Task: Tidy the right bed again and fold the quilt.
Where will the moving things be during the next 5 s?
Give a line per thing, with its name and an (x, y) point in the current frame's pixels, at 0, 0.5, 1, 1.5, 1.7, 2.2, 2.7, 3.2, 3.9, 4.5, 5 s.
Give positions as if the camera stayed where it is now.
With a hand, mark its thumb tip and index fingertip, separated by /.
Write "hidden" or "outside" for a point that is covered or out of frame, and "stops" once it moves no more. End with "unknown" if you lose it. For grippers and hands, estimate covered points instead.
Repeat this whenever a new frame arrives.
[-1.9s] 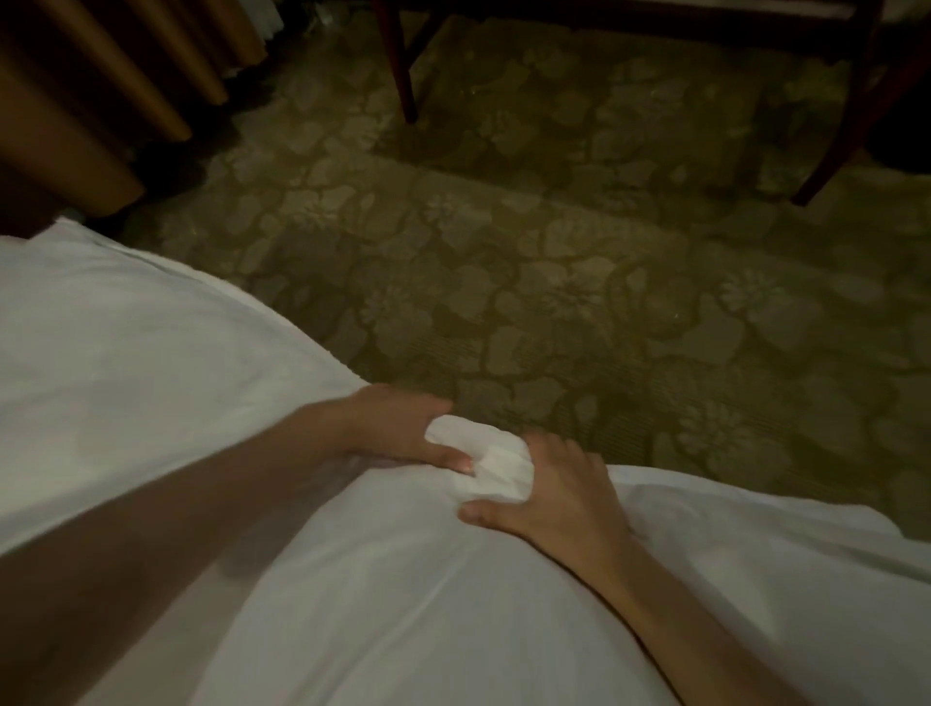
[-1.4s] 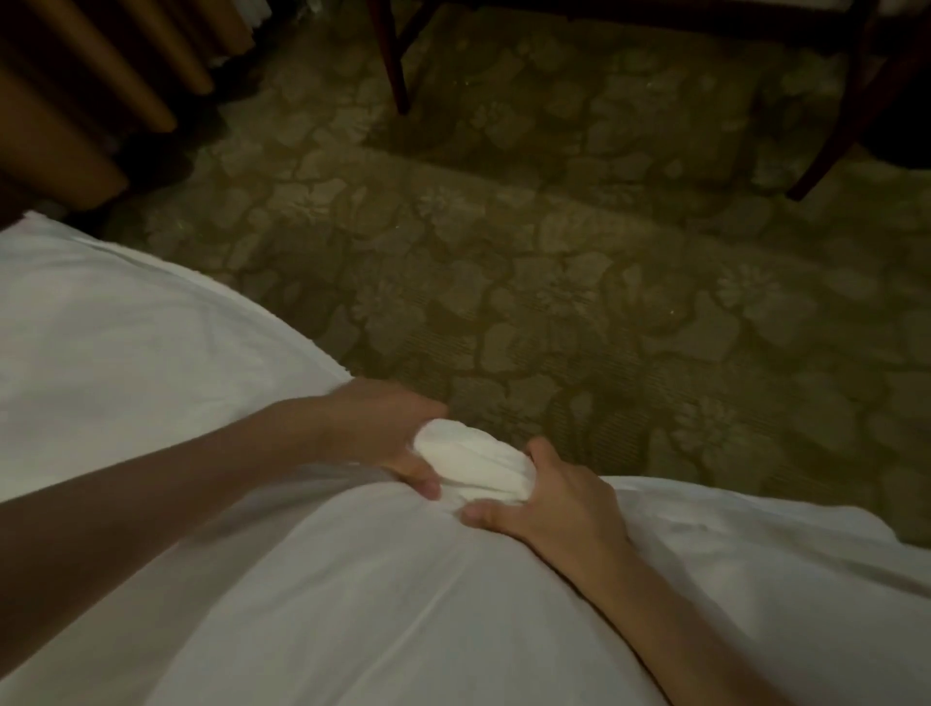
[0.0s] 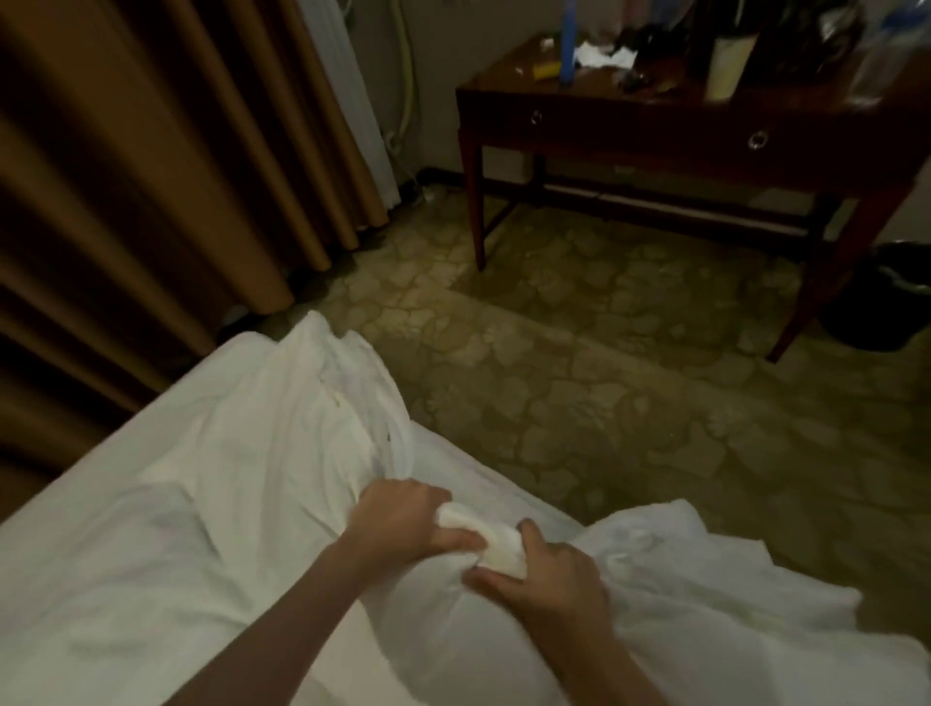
white quilt: (436, 597) outside hidden hidden hidden hidden hidden hidden hidden hidden hidden
left hand: (486, 549)/(442, 514) outside unknown
right hand: (457, 569)/(506, 528) outside unknown

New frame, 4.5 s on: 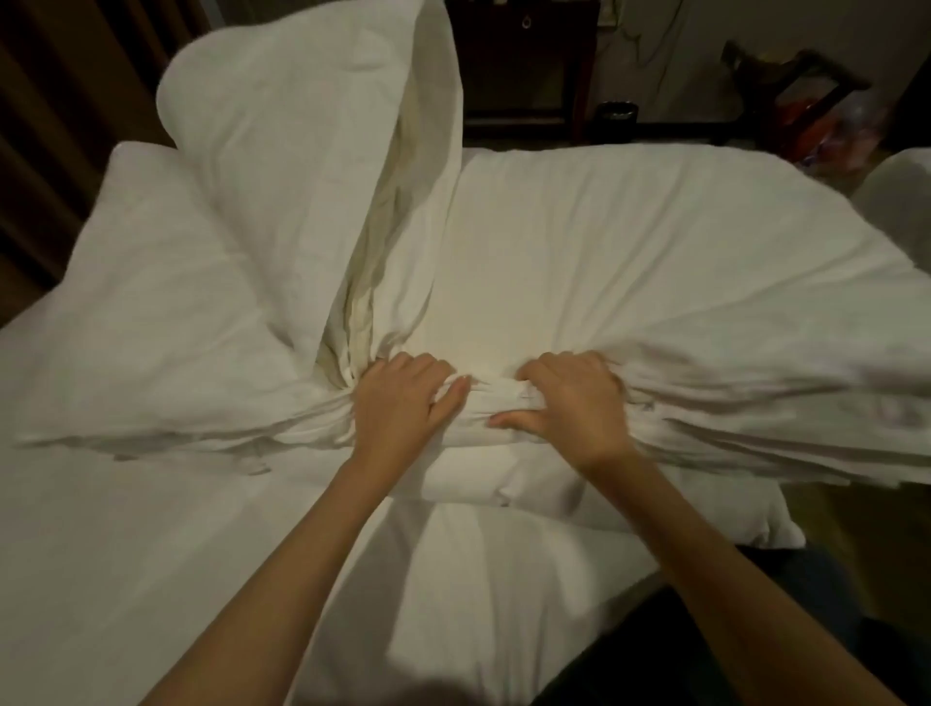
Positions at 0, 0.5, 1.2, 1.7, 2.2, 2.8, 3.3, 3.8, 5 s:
white quilt: (480, 313) (479, 304) (463, 299) (470, 300) (501, 286) (480, 295) (455, 264) (451, 297) (429, 290)
left hand: (463, 359)/(441, 382) (458, 382)/(452, 395) (638, 399)/(628, 354) (862, 438)/(846, 370) (785, 445)/(792, 400) (759, 455)/(821, 390) (724, 415)/(859, 411) (687, 480)/(701, 453) (544, 474)/(529, 464)
right hand: (486, 421)/(531, 389) (495, 419)/(521, 395) (704, 411)/(718, 376) (861, 414)/(897, 374) (820, 415)/(847, 385) (834, 413)/(865, 390) (823, 449)/(848, 420) (819, 468)/(840, 449) (797, 474)/(820, 456)

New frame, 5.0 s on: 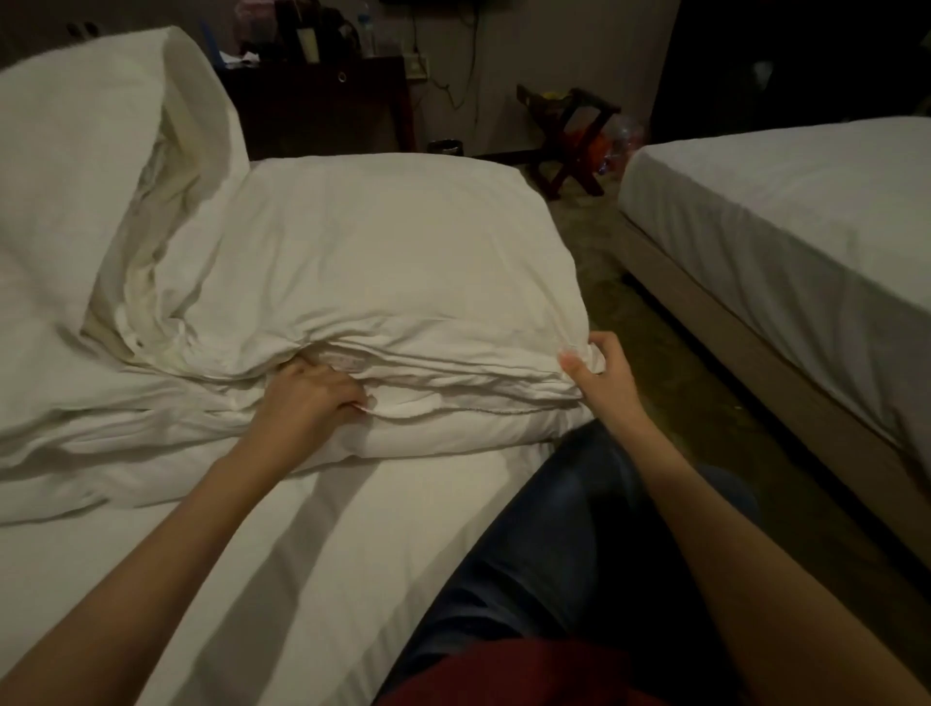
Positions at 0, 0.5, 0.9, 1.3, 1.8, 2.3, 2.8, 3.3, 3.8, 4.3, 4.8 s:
white quilt: (262, 298) (268, 301) (273, 298) (273, 298) (273, 298) (388, 331) (378, 361) (299, 339) (316, 383) (236, 421) (236, 421)
left hand: (369, 406)/(361, 407) (452, 267)/(452, 235) (446, 282)/(442, 249) (439, 217)/(441, 201) (479, 161)/(480, 150) (474, 166)/(475, 180) (469, 174)/(466, 193) (455, 168)/(450, 188) (443, 184)/(442, 192) (450, 209)/(411, 199) (409, 196)/(373, 180)
right hand: (562, 355)/(578, 339) (571, 363)/(584, 346) (561, 271)/(577, 243) (485, 241)/(482, 219) (511, 209)/(511, 190) (512, 182)/(512, 200) (487, 187)/(500, 201) (458, 174)/(483, 176) (476, 208)/(476, 206) (442, 167)/(419, 177) (388, 165)/(367, 172)

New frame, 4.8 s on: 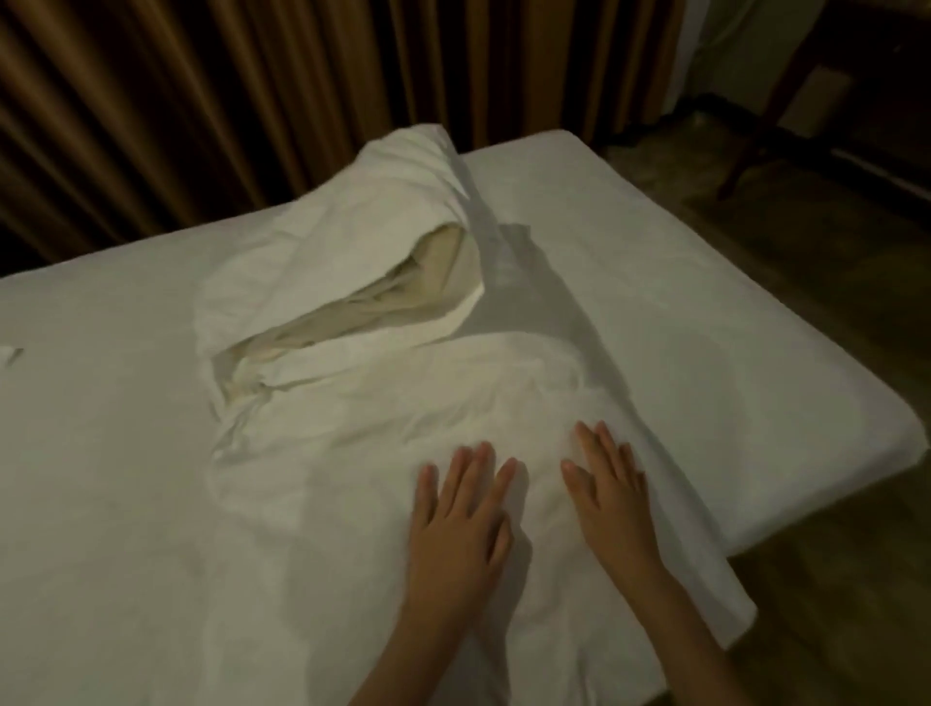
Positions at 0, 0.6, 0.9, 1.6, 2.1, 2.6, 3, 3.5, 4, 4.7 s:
white quilt: (407, 422) (407, 422) (374, 351) (398, 316) (421, 354) (444, 332) (428, 339) (424, 368) (404, 356) (416, 369)
left hand: (500, 519)/(507, 458) (405, 263)/(364, 203) (365, 183)/(291, 124) (168, 196)/(113, 169) (233, 301)/(202, 300) (205, 259)/(190, 275) (213, 239)/(198, 250) (248, 250)/(227, 260) (214, 239)/(206, 242) (220, 236)/(194, 228)
right hand: (563, 459)/(581, 422) (397, 186)/(447, 131) (328, 99)/(323, 41) (221, 143)/(242, 141) (235, 237)/(263, 241) (251, 235)/(288, 251) (253, 207)/(290, 213) (275, 233)/(299, 248) (229, 203)/(243, 220) (266, 239)/(287, 250)

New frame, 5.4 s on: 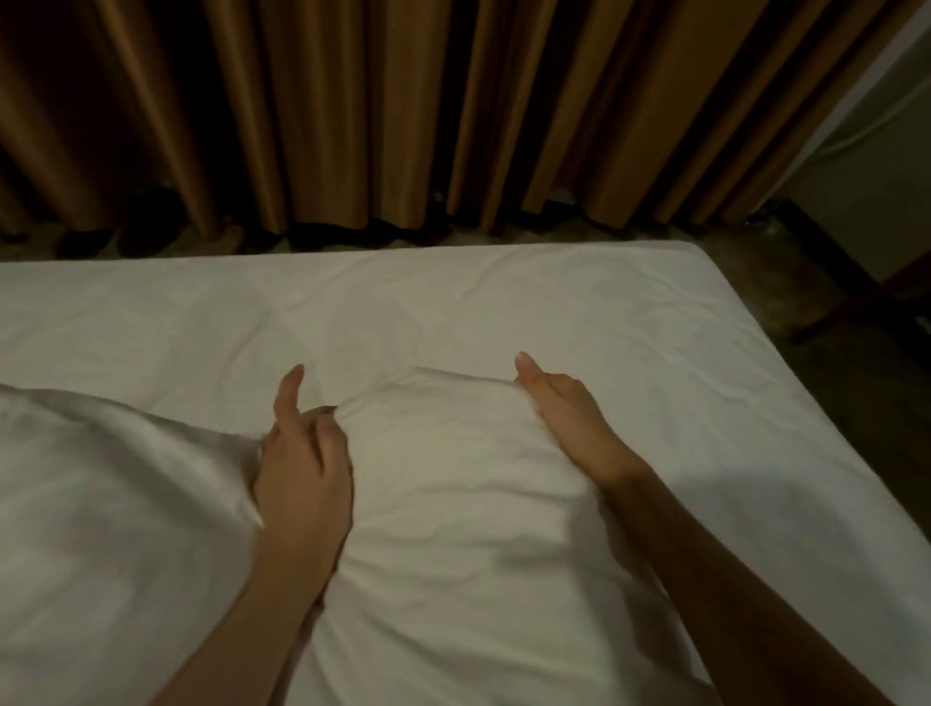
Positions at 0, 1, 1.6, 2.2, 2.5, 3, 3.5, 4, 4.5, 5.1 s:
white quilt: (407, 560) (387, 555) (364, 559) (393, 587) (393, 587) (393, 587) (393, 587) (393, 587) (352, 625) (354, 634)
left hand: (327, 417)/(304, 363) (338, 443)/(319, 391) (302, 429)/(273, 387) (193, 498)/(189, 448) (217, 494)/(214, 443) outside outside outside/(278, 669) (344, 452)/(306, 388) (339, 506)/(292, 470)
right hand: (511, 352)/(507, 400) (445, 378)/(458, 405) (504, 425)/(503, 420) (476, 423)/(477, 386) (481, 422)/(484, 390) outside/(417, 680) outside outside/(431, 634) (350, 440)/(379, 392) (365, 470)/(412, 437)

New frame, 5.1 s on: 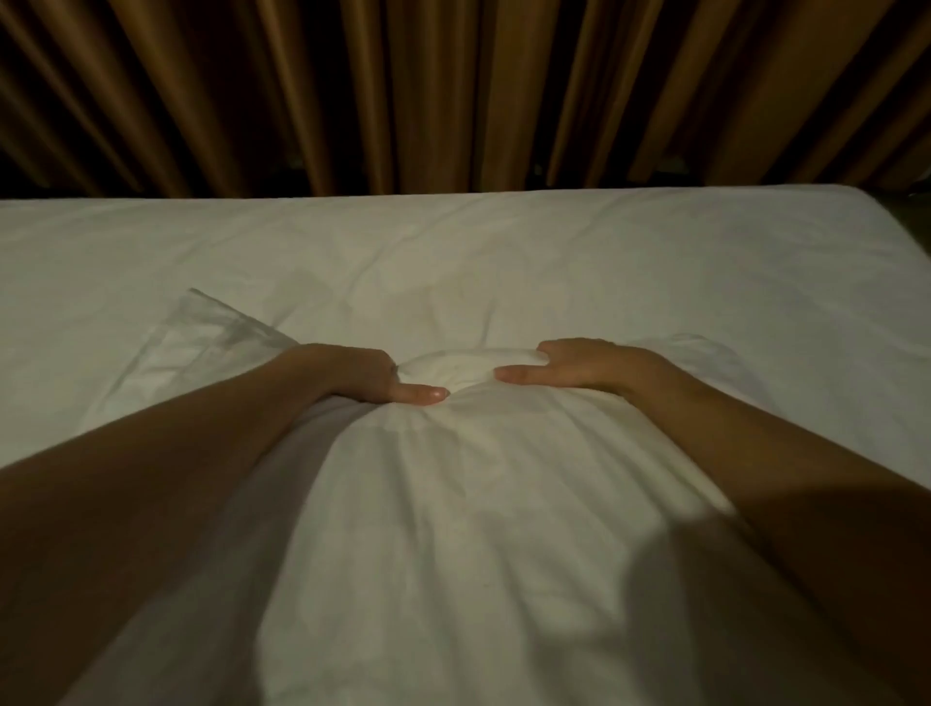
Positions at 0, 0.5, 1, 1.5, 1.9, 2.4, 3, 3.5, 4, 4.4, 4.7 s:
white quilt: (465, 539) (466, 585) outside hidden hidden hidden hidden hidden hidden hidden hidden
left hand: (462, 397)/(405, 386) (458, 418)/(392, 373) (472, 518)/(343, 429) unknown
right hand: (485, 371)/(523, 364) (490, 383)/(544, 363) (540, 451)/(638, 400) unknown

